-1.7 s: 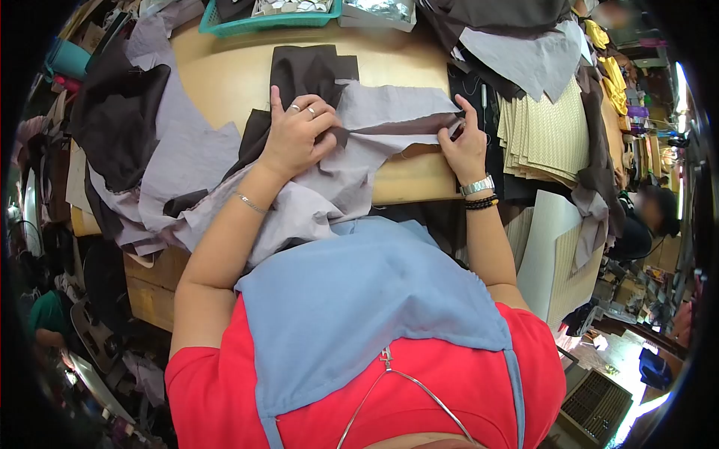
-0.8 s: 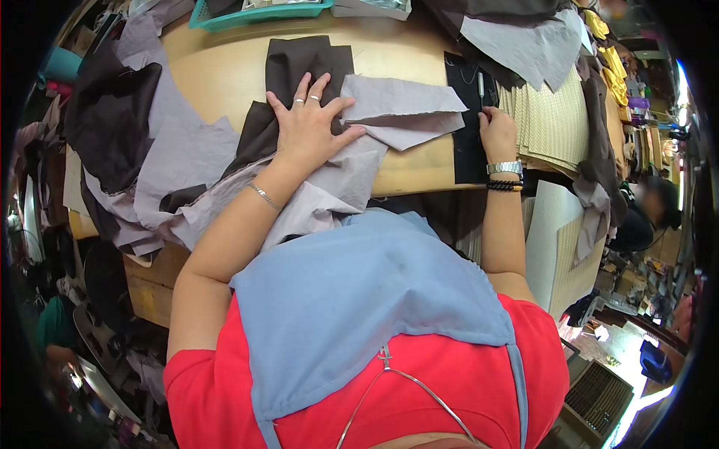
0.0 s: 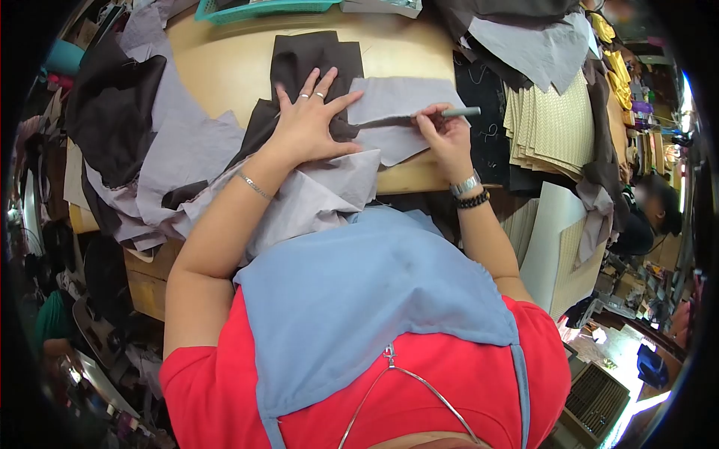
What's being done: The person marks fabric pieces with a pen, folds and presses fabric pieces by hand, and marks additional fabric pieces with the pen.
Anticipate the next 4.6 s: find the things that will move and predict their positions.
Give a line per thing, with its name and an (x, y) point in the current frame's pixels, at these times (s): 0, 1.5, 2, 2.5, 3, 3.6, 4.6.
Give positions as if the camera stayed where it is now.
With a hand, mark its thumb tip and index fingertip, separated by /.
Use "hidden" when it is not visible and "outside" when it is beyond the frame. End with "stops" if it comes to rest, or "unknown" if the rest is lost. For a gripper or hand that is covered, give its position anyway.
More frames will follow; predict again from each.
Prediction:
gray-green pen: (449, 113) (393, 115) (385, 119) (423, 110) (388, 120) (389, 117) (407, 110)
right hand: (419, 119)/(423, 112) (376, 128)/(376, 118) (367, 129)/(369, 121) (404, 115)/(407, 112) (371, 131)/(371, 122) (371, 127)/(372, 120) (387, 123)/(387, 116)

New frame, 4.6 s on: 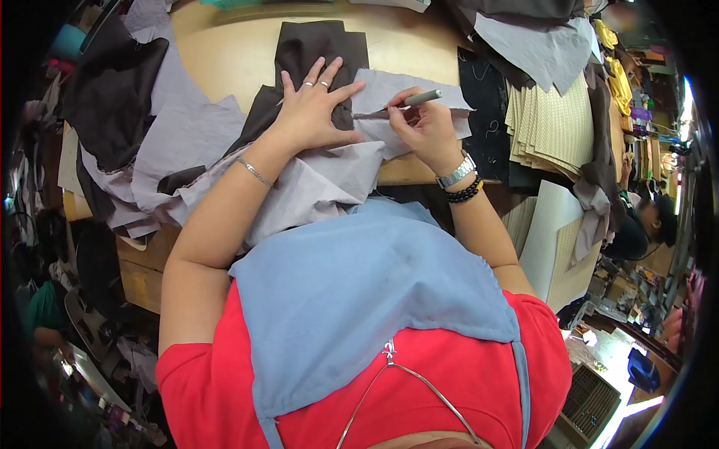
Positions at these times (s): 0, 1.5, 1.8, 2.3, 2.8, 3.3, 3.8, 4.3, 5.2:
gray-green pen: (412, 101) (488, 108) (458, 118) (447, 117) (459, 104) (518, 110) (471, 108) (482, 117) (503, 113)
right hand: (391, 113)/(392, 107) (464, 105)/(466, 103) (432, 117)/(433, 112) (426, 117)/(427, 113) (442, 104)/(445, 102) (491, 106)/(494, 106) (449, 112)/(452, 109) (466, 117)/(470, 116) (481, 112)/(485, 111)

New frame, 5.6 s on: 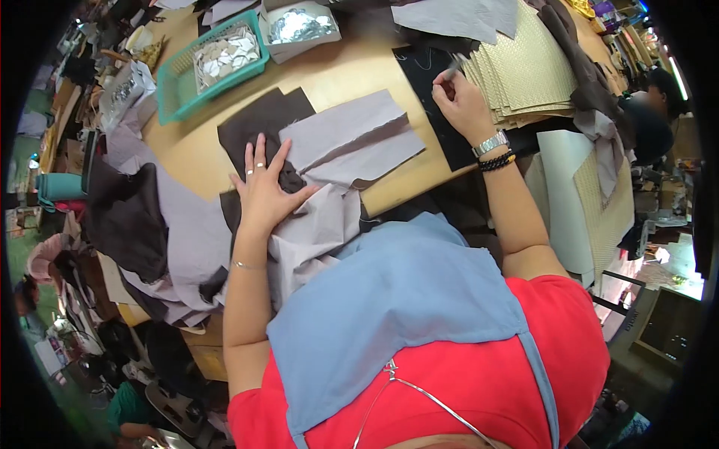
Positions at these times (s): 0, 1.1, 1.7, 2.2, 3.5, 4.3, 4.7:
brown and lavender sewn fabric piece: (307, 183) (301, 165) (302, 167) stops
gray-green pen: (452, 71) (401, 85) stops
left hand: (316, 192)/(288, 144) (353, 150)/(317, 96) (355, 149)/(340, 113) (355, 149)/(351, 114) (363, 145)/(357, 112) (368, 143)/(364, 109) unknown
right hand: (436, 87)/(438, 84) (367, 137)/(364, 121) (367, 137)/(360, 115) (367, 132)/(363, 108) (369, 128)/(371, 111) (375, 119)/(381, 102) (374, 122)/(376, 106)

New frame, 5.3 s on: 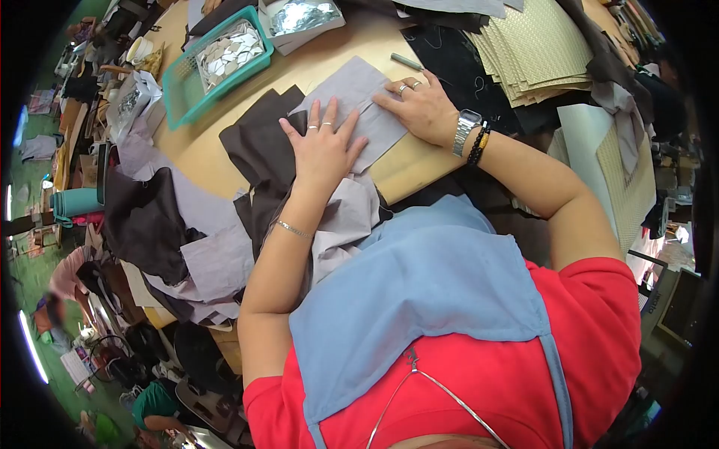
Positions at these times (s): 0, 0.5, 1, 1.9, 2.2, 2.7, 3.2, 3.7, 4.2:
brown and lavender sewn fabric piece: (319, 163) (320, 163) (318, 164) (314, 176) (313, 177) (311, 168) (313, 168) (308, 172) (340, 166)
left hand: (364, 140)/(354, 114) (350, 149)/(337, 129) (339, 161)/(325, 143) (323, 182)/(307, 163) (319, 183)/(307, 164) (317, 180)/(305, 165) (317, 182)/(305, 165) (315, 191)/(291, 162) (339, 165)/(330, 155)
right hand: (396, 108)/(381, 95) (387, 115)/(366, 102) (373, 130)/(350, 119) (346, 159)/(322, 147) (343, 163)/(316, 152) (357, 153)/(335, 136) (368, 138)/(354, 111) (381, 132)/(381, 90) (338, 194)/(323, 170)

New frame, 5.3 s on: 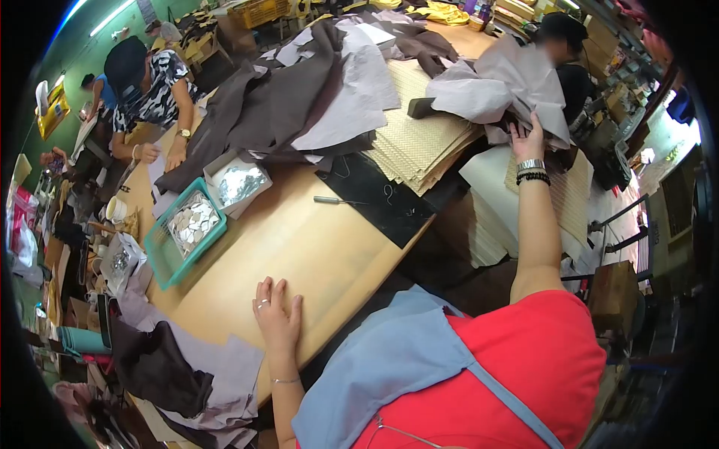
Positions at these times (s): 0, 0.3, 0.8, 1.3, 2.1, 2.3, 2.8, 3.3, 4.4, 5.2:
brown and lavender sewn fabric piece: (503, 92) (486, 108) stops
gray-green pen: (336, 201) (336, 201) (336, 201) (336, 201) (331, 186) stops
brown and lavender sewn fabric piece: (185, 370) (185, 370) (185, 370) (196, 352) (228, 322) (233, 320) (241, 317) (214, 324) (215, 340) (260, 332)
left hand: (298, 299)/(283, 284) (297, 298)/(281, 285) (254, 316)/(232, 314) (260, 278)/(261, 281) (280, 326)/(268, 318) (255, 303)/(242, 293) (208, 292)/(198, 288) (170, 294)/(168, 279) (170, 332)/(164, 332) (259, 261)/(252, 245)
right hand: (531, 111)/(529, 116) (448, 101)/(457, 88) (325, 205)/(326, 192) (296, 311)/(278, 289) (341, 186)/(345, 184) (330, 192)/(331, 182) (273, 232)/(269, 217) (267, 254)/(268, 254) (230, 327)/(224, 320) (286, 233)/(289, 204)

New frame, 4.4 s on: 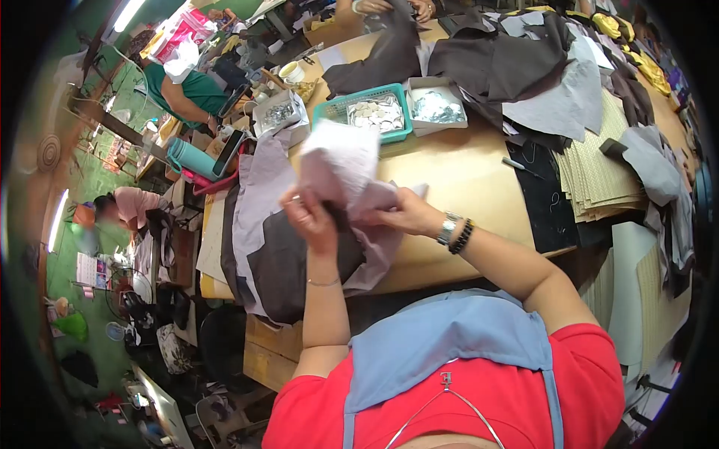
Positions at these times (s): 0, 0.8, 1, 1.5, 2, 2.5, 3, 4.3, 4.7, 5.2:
gray-green pen: (520, 167) (520, 167) (520, 167) (520, 167) (520, 167) (520, 167) (520, 167) (520, 167) (519, 152) (477, 207)
brown and lavender sewn fabric piece: (328, 222) (375, 240) (378, 234) (381, 236) (379, 244) (384, 245) (385, 244) (388, 254) (384, 254) (380, 250)
left hand: (307, 189)/(299, 186) (423, 182)/(425, 165) (407, 178)/(406, 159) (418, 191)/(423, 183) (428, 224)/(421, 219) (432, 217)/(434, 203) (434, 217)/(433, 202) (441, 248)/(431, 218) stops
right hand: (367, 218)/(362, 210) (463, 174)/(475, 153) (467, 174)/(488, 146) (480, 187)/(477, 186) (486, 193)/(481, 191) (456, 217)/(471, 181) (438, 242)/(448, 193) (497, 188)/(502, 170) (535, 174)/(537, 173) (453, 218)/(452, 212)

